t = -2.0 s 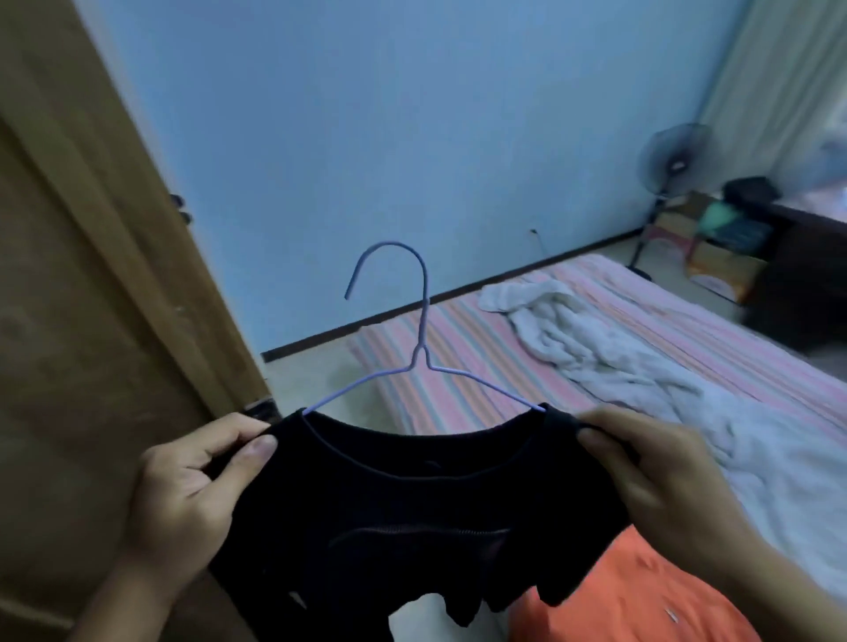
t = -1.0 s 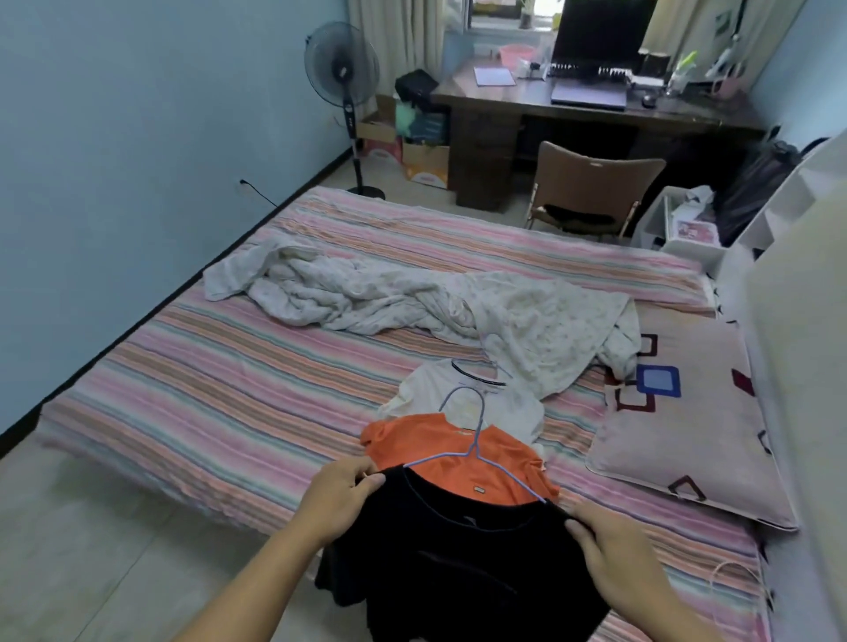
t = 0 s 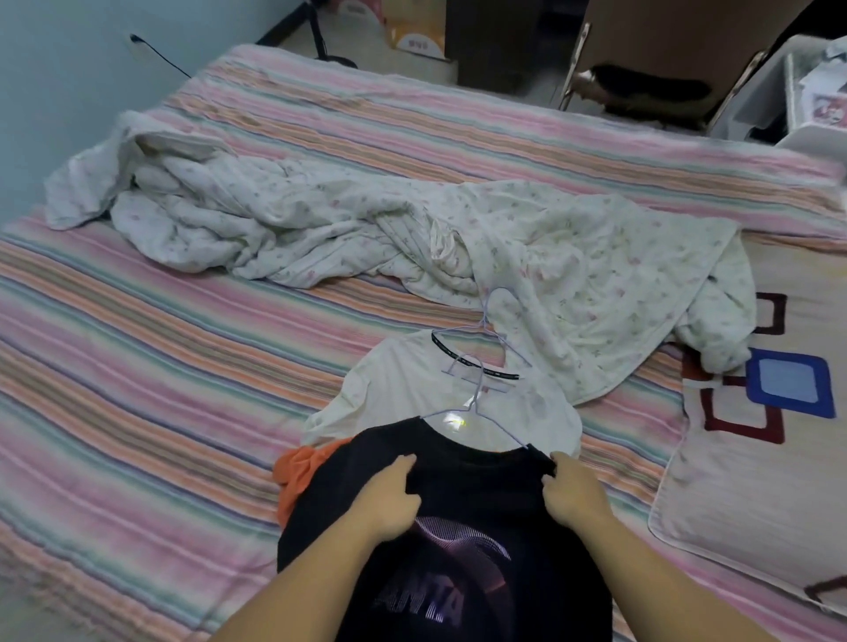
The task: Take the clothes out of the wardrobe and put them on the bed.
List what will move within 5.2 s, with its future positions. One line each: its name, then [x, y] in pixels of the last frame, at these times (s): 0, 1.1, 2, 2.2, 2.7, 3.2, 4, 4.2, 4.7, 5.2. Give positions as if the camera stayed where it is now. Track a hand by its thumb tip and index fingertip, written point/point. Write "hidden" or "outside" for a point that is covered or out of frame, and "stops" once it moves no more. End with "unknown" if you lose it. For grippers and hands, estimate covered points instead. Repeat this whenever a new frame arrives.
black T-shirt on a hanger: [450, 556] outside stops

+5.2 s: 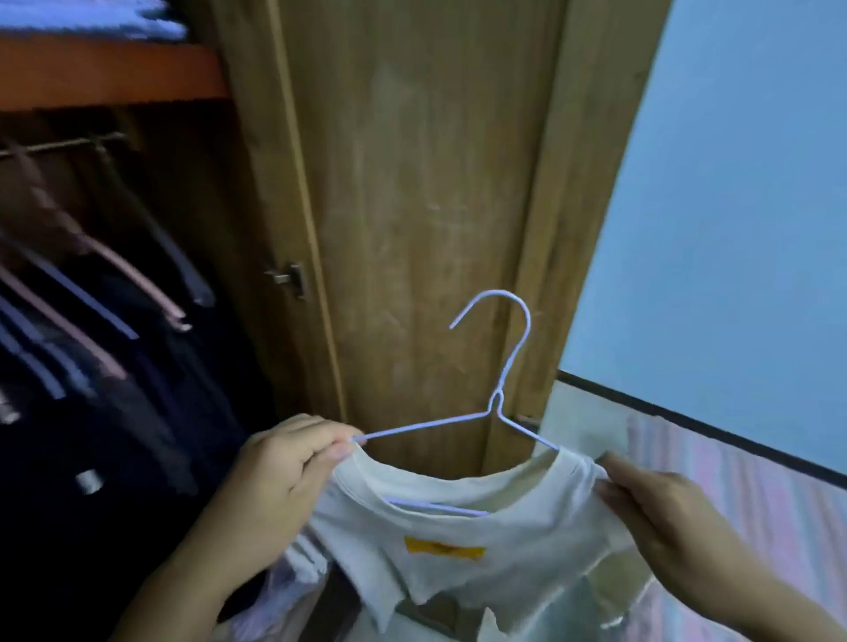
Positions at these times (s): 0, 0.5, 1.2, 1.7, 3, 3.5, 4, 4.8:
white T-shirt with yellow patch on a hanger: [450, 553] [572, 607] outside hidden outside outside outside outside
left hand: [352, 441]/[371, 448] [552, 465]/[565, 474] outside unknown
right hand: [594, 475]/[616, 498] outside unknown

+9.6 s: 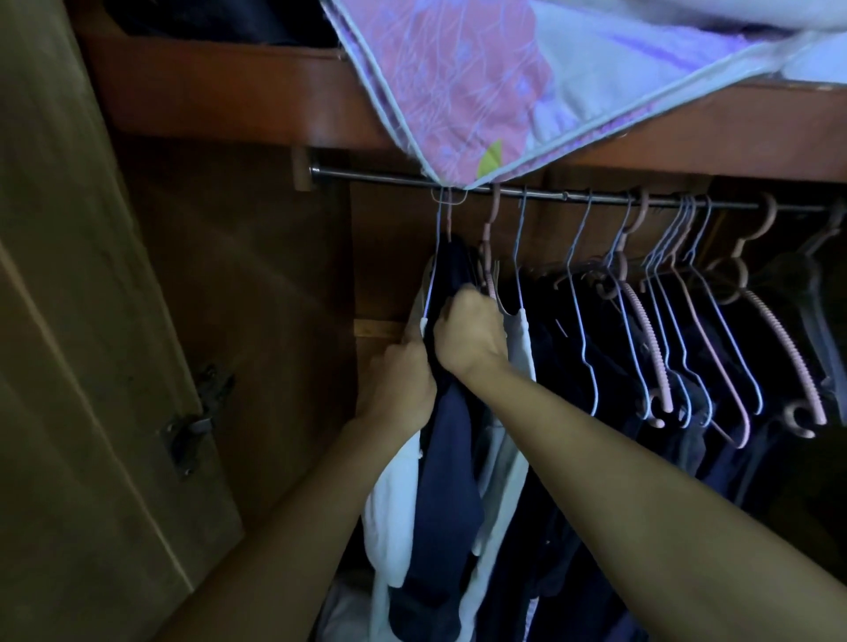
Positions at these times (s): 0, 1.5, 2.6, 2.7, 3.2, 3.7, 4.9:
pale yellow T-shirt on a hanger: [394, 470] outside hidden hidden hidden hidden hidden
left hand: [419, 350]/[416, 314] [456, 461]/[439, 397] unknown
right hand: [451, 309]/[458, 307] [581, 490]/[581, 538] unknown

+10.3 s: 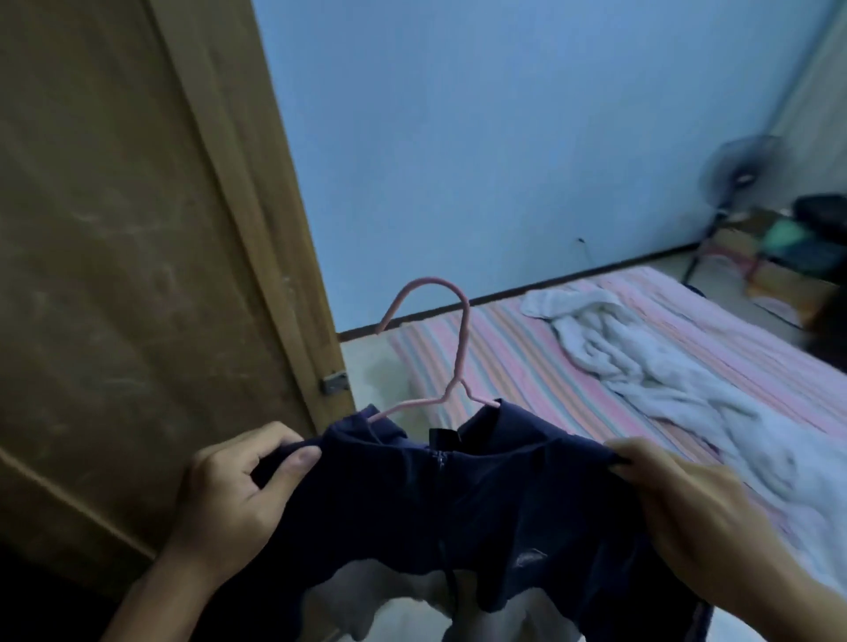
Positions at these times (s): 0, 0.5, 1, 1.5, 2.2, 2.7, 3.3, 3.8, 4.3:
navy and white zip jacket on a hanger: [443, 549] outside outside outside outside outside hidden hidden hidden
left hand: [311, 442]/[308, 466] [523, 507]/[504, 523] [683, 558]/[654, 553] [770, 530]/[754, 531] [762, 550]/[750, 541] [621, 479]/[607, 468] [250, 550]/[229, 558] outside unknown
right hand: [629, 458]/[601, 454] outside outside outside [831, 587]/[822, 588] [657, 481]/[649, 465] [255, 550]/[257, 530] outside unknown

